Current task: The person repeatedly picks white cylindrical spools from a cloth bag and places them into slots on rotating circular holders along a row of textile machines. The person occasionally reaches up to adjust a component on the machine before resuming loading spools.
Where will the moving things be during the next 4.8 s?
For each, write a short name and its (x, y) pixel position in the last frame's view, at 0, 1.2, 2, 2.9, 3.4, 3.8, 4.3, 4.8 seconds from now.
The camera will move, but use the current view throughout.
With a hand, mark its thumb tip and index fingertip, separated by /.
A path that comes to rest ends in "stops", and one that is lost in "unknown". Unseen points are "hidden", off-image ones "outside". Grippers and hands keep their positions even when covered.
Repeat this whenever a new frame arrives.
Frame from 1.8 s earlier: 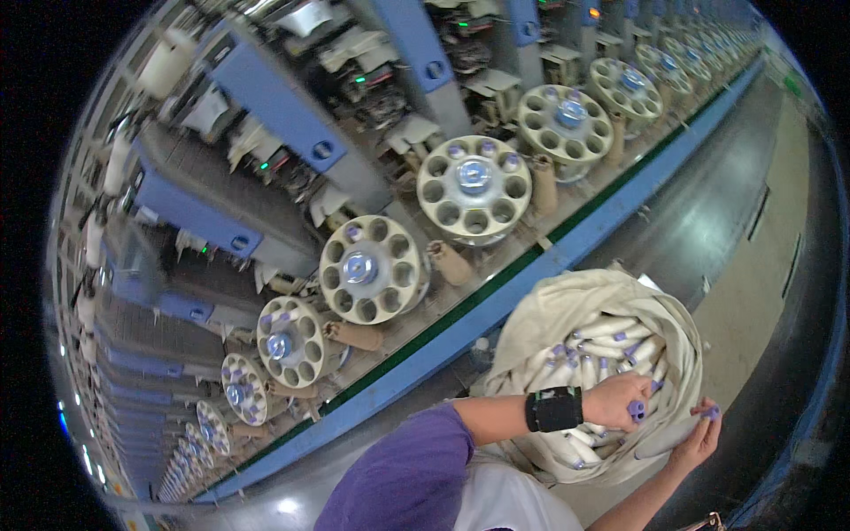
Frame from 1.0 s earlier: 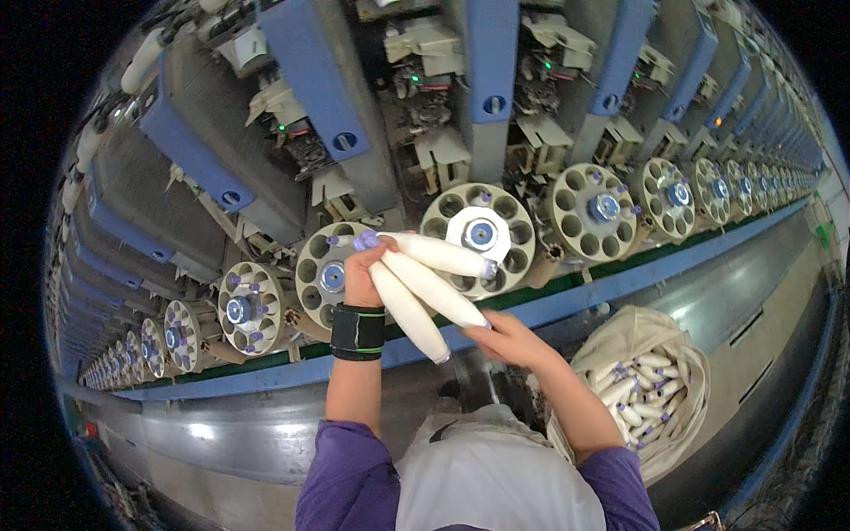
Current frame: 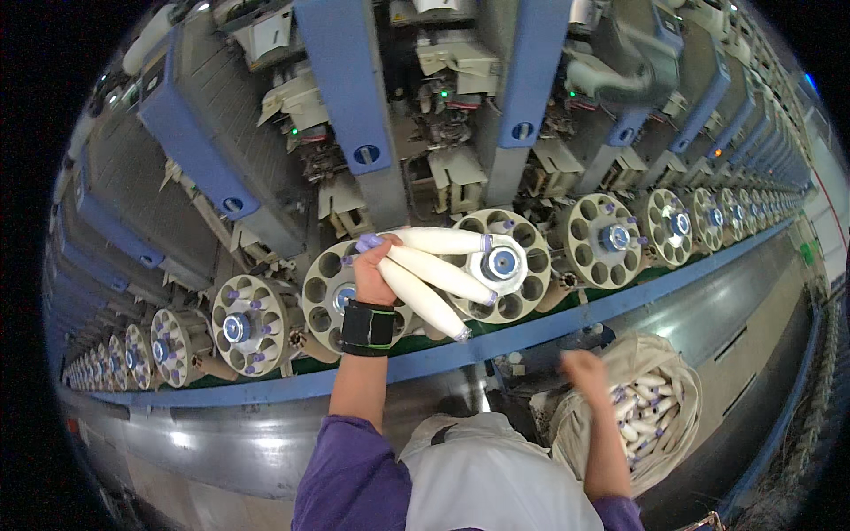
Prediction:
first bunch of white yarn spools: (432, 275) (341, 295) (358, 294) (379, 329) (379, 329) (379, 329) hidden hidden
left hand: (383, 243)/(393, 244) (308, 273)/(314, 269) (348, 288)/(351, 269) (311, 268)/(330, 255) (351, 305)/(353, 289) (496, 328)/(504, 325) (607, 449)/(605, 446) (599, 442)/(596, 438)
right hand: (572, 365)/(572, 371) (662, 347)/(657, 342) (452, 298)/(449, 310) (326, 251)/(331, 266) (377, 308)/(370, 304) (562, 401)/(563, 394) (613, 429)/(624, 420) (615, 452)/(620, 441)

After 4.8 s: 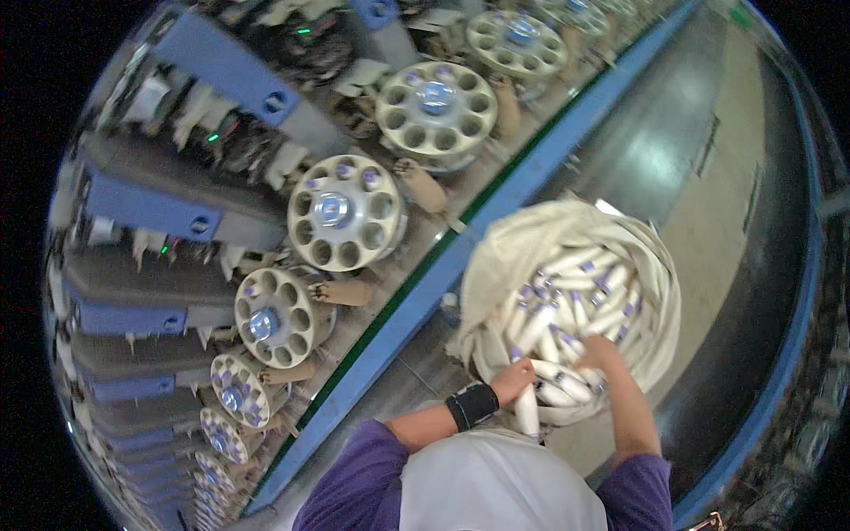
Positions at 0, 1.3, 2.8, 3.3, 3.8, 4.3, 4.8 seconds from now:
second bunch of white yarn spools: (531, 396) (318, 289) (276, 321) (254, 350) (259, 330) (236, 362) (247, 352)
left hand: (532, 378)/(532, 371) (261, 288)/(274, 280) (243, 338)/(247, 327) (228, 367)/(230, 358) (230, 341)/(233, 332) (221, 374)/(220, 365) (224, 364)/(225, 353)
right hand: (577, 367)/(584, 346) (356, 288)/(350, 287) (454, 147)/(431, 152) (501, 138)/(494, 138) (272, 276)/(271, 267) (464, 131)/(473, 128) (262, 295)/(274, 290)

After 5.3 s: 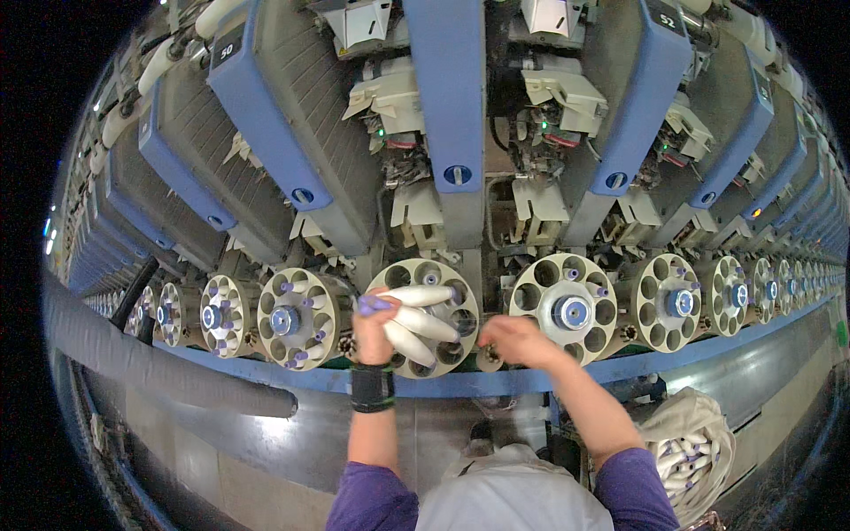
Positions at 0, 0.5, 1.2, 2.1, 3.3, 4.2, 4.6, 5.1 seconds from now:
second bunch of white yarn spools: (414, 323) (455, 345) (455, 345) hidden hidden hidden hidden hidden
third bunch of white yarn spools: hidden hidden hidden (656, 491) (688, 390) (731, 415) (693, 467) (671, 500)
left hand: (391, 311)/(388, 299) (365, 278)/(387, 262) (590, 371)/(589, 369) (647, 480)/(640, 477) (671, 352)/(670, 361) (734, 398)/(731, 397) (664, 438)/(664, 421) (592, 524)/(610, 505)
right hand: (487, 336)/(483, 348) (422, 233)/(413, 249) (676, 481)/(675, 479) (647, 493)/(652, 485) (704, 438)/(710, 439) (722, 382)/(710, 382) (691, 437)/(682, 436) (673, 482)/(655, 470)

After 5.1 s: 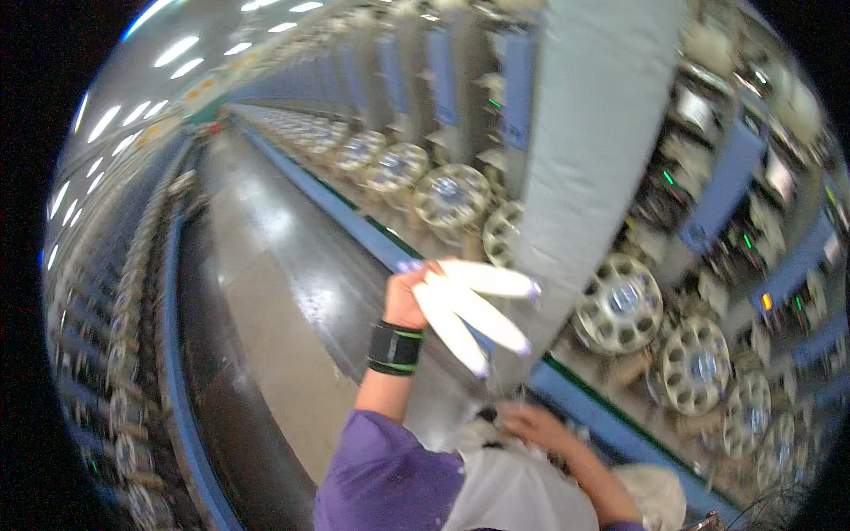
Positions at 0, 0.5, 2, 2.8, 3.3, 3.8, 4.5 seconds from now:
third bunch of white yarn spools: (471, 308) (475, 290) (535, 225) (535, 229) (529, 234) (536, 261) (536, 261)
left hand: (424, 270)/(443, 273) (431, 249)/(445, 257) (517, 193)/(523, 198) (522, 211)/(529, 213) (522, 226)/(529, 222) (516, 166)/(509, 178) (627, 352)/(631, 355)
right hand: (507, 425)/(506, 404) (664, 435)/(660, 441) (667, 336)/(664, 330) (585, 244)/(585, 243) (593, 264)/(585, 264) (560, 177)/(557, 178) (608, 507)/(614, 511)

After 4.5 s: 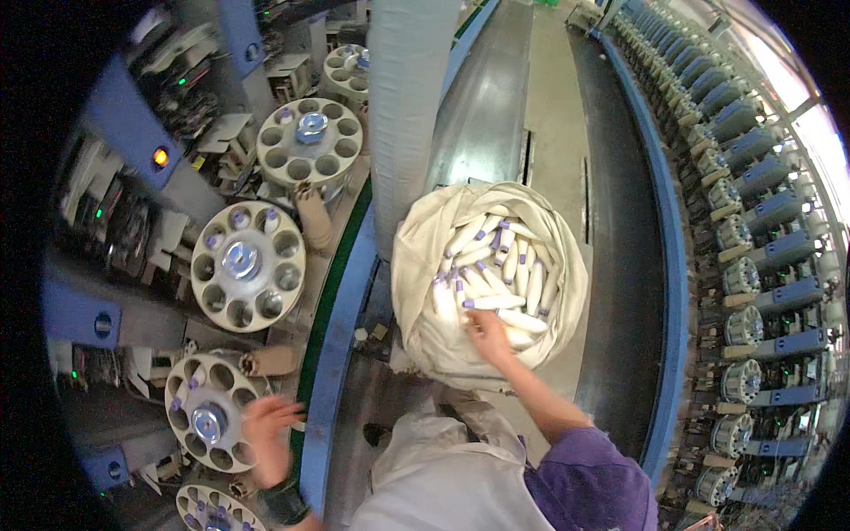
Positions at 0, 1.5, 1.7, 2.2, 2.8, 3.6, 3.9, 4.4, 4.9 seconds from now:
fourth bunch of white yarn spools: hidden (353, 367) (293, 404) (271, 373) (182, 430) (202, 386) (231, 385) (216, 457) (193, 419)
left hand: (276, 419)/(276, 405) (290, 379)/(295, 365) (224, 424)/(233, 413) (202, 404)/(205, 393) (144, 449)/(147, 440) (158, 413)/(162, 405) (186, 415)/(186, 410) (186, 482)/(184, 477) (160, 456)/(161, 444)
right hand: (461, 330)/(465, 316) (419, 310)/(417, 317) (401, 317)/(394, 324) (374, 387)/(347, 380) (490, 147)/(480, 148) (361, 180)/(362, 196) (290, 204)/(273, 197) (406, 103)/(401, 109) (251, 388)/(249, 402)

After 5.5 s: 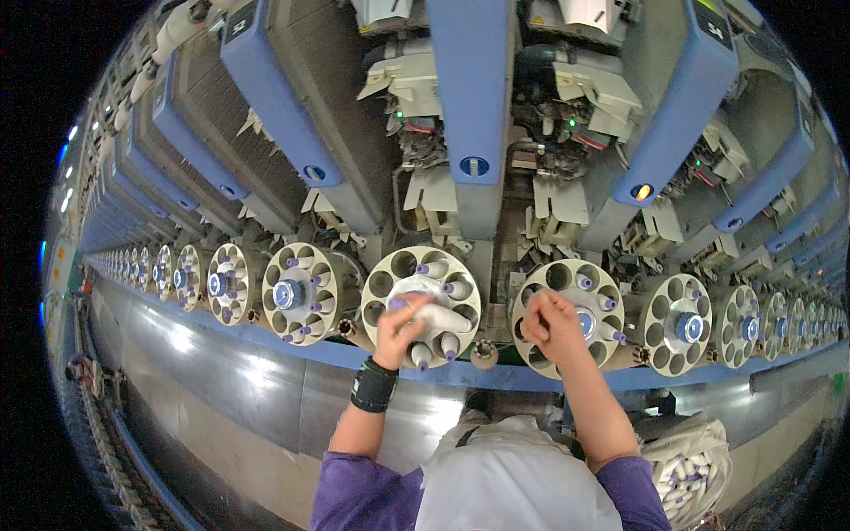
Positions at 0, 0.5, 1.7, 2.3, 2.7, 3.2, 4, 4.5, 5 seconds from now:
fourth bunch of white yarn spools: (436, 319) (427, 298) (441, 298) (470, 373) (471, 380) (470, 371) (443, 346) stops
left hand: (423, 324)/(429, 298) (392, 249)/(404, 229) (423, 242)/(428, 244) (469, 317)/(471, 318) (469, 324)/(465, 330) (469, 323)/(465, 325) (394, 250)/(430, 246) (517, 328)/(527, 317) (612, 368)/(608, 363)
right hand: (547, 299)/(533, 312) (452, 342)/(451, 340) (463, 330)/(463, 331) (486, 393)/(487, 387) (490, 391)/(492, 388) (484, 389)/(486, 390) (440, 263)/(438, 257) (658, 331)/(662, 326) (669, 351)/(675, 346)

